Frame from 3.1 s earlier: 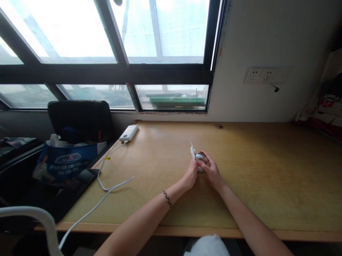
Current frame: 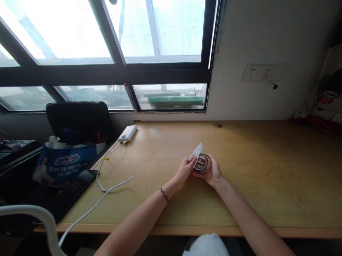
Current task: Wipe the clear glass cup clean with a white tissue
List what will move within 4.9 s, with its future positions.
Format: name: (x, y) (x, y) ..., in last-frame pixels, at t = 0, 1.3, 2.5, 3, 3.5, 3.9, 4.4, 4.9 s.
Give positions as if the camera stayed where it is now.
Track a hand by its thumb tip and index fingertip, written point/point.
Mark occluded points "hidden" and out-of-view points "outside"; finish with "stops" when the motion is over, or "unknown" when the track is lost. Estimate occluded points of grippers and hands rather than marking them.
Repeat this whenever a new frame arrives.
clear glass cup: (203, 164) (207, 163) hidden (209, 158) (207, 158) (209, 158) (212, 157) (214, 154)
white tissue: (196, 153) (199, 155) (208, 159) (197, 152) (196, 152) (197, 153) (199, 156) (210, 160)
left hand: (198, 158)/(200, 159) (204, 166)/(202, 153) (208, 172)/(212, 159) (199, 161)/(200, 152) (198, 161)/(199, 152) (199, 162)/(198, 151) (202, 165)/(202, 153) (207, 171)/(211, 158)
right hand: (208, 155)/(198, 156) (210, 154)/(202, 154) (209, 156)/(204, 154) (215, 153)/(209, 151) (215, 154)/(208, 152) (216, 153)/(211, 151) (219, 152)/(213, 150) (219, 152)/(211, 150)

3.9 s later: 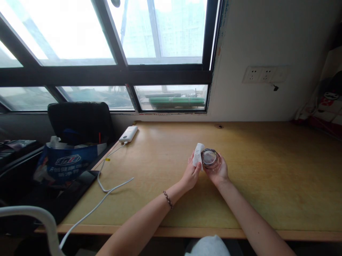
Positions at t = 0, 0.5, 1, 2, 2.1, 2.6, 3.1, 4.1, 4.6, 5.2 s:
clear glass cup: (210, 159) (213, 158) (215, 156) (211, 160) (210, 161) (200, 165) (199, 161) (199, 162) (195, 162) (202, 161)
white tissue: (198, 154) (200, 157) (211, 161) (200, 159) (201, 161) (194, 161) (195, 158) (206, 166) (199, 155) (208, 167)
left hand: (200, 163)/(200, 152) (204, 166)/(204, 154) (209, 173)/(213, 160) (202, 164)/(207, 163) (199, 161)/(207, 163) (197, 160)/(204, 159) (193, 156)/(200, 156) (204, 170)/(200, 156) (198, 161)/(197, 156) (206, 173)/(199, 151)
right hand: (217, 155)/(212, 152) (220, 153)/(214, 151) (220, 153)/(212, 151) (216, 155)/(213, 151) (211, 157)/(211, 151) (194, 174)/(200, 150) (195, 168)/(202, 152) (207, 157)/(207, 156) (205, 161)/(201, 157) (206, 160)/(205, 163)

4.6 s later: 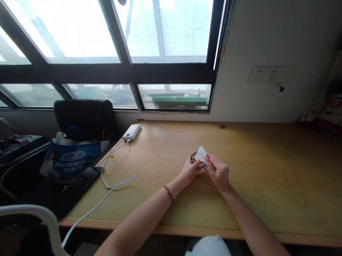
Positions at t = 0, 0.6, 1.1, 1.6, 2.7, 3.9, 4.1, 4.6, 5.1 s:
clear glass cup: (198, 161) (205, 161) (201, 163) (203, 160) (202, 159) (203, 164) (200, 158) (195, 156) (195, 157)
white tissue: (201, 155) (210, 167) (207, 169) (208, 170) (209, 172) (214, 170) (214, 160) (201, 160) (196, 167)
left hand: (201, 161)/(200, 156) (209, 173)/(202, 151) (200, 160)/(204, 159) (207, 170)/(200, 150) (200, 161)/(201, 153) (194, 155)/(207, 164) (192, 155)/(202, 156) (191, 155)/(195, 155) (191, 154)/(199, 154)
right hand: (208, 161)/(204, 157) (208, 160)/(208, 163) (206, 159)/(206, 163) (207, 159)/(209, 167) (205, 161)/(201, 168) (210, 156)/(209, 159) (218, 152)/(216, 154) (204, 163)/(199, 156) (198, 170)/(191, 165)

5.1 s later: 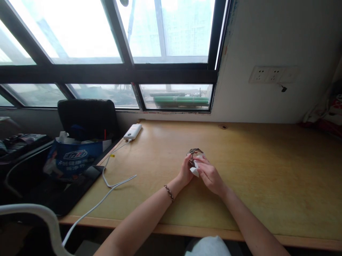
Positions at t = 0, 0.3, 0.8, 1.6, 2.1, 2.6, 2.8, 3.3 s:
clear glass cup: (195, 157) (196, 158) (198, 160) (193, 156) (199, 159) (235, 145) (249, 142) (253, 143)
white tissue: (196, 167) (200, 165) (203, 164) (204, 181) (205, 183) (239, 165) (251, 158) (260, 157)
left hand: (191, 154)/(199, 154) (192, 155)/(198, 156) (194, 156)/(201, 156) (185, 151)/(197, 154) (189, 153)/(200, 156) (194, 154)/(206, 157) stops
right hand: (198, 170)/(191, 165) (198, 168)/(194, 169) (202, 166)/(194, 165) (197, 168)/(197, 159) (198, 169)/(197, 164) (233, 152)/(235, 151) (247, 146)/(249, 146) (253, 148)/(254, 147)

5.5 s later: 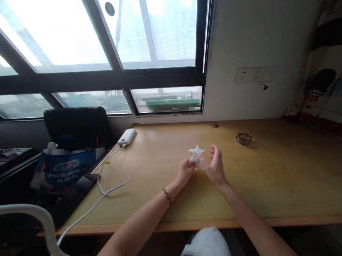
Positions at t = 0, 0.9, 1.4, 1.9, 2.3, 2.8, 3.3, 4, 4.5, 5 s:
white tissue: (197, 157) (199, 163) (199, 163) (201, 163) (198, 161) (199, 162) (198, 169) (204, 164) (202, 162) (202, 158)
left hand: (197, 164)/(197, 162) (191, 159)/(193, 158) (190, 161)/(192, 160) (197, 161)/(196, 158) (197, 163)/(191, 152) (194, 158)/(194, 161) (198, 162)/(199, 164) (196, 160)/(196, 164) (199, 165)/(196, 156) (197, 162)/(196, 158)
right hand: (204, 158)/(211, 148) (208, 158)/(208, 157) (208, 163)/(208, 164) (207, 160)/(204, 158) (206, 156)/(206, 152) (208, 156)/(208, 152) (200, 163)/(201, 159) (210, 155)/(211, 156) (211, 154)/(210, 154) (204, 159)/(206, 156)

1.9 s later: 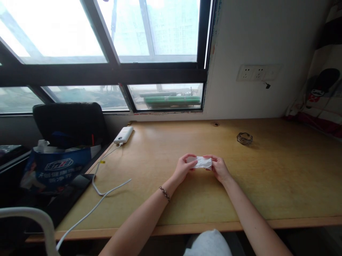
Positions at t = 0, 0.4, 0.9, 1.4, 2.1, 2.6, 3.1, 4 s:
white tissue: (201, 163) (199, 161) (200, 162) (199, 169) (204, 164) (203, 162) (203, 158) (203, 154)
left hand: (198, 161)/(196, 158) (198, 163)/(192, 152) (194, 158)/(194, 161) (199, 163)/(200, 164) (197, 160)/(197, 164) (200, 165)/(197, 156) stops
right hand: (207, 160)/(205, 157) (207, 156)/(206, 152) (209, 156)/(209, 151) (201, 163)/(202, 159) (211, 155)/(212, 155) (212, 154)/(211, 153) (205, 159)/(207, 155) (214, 154)/(215, 153)

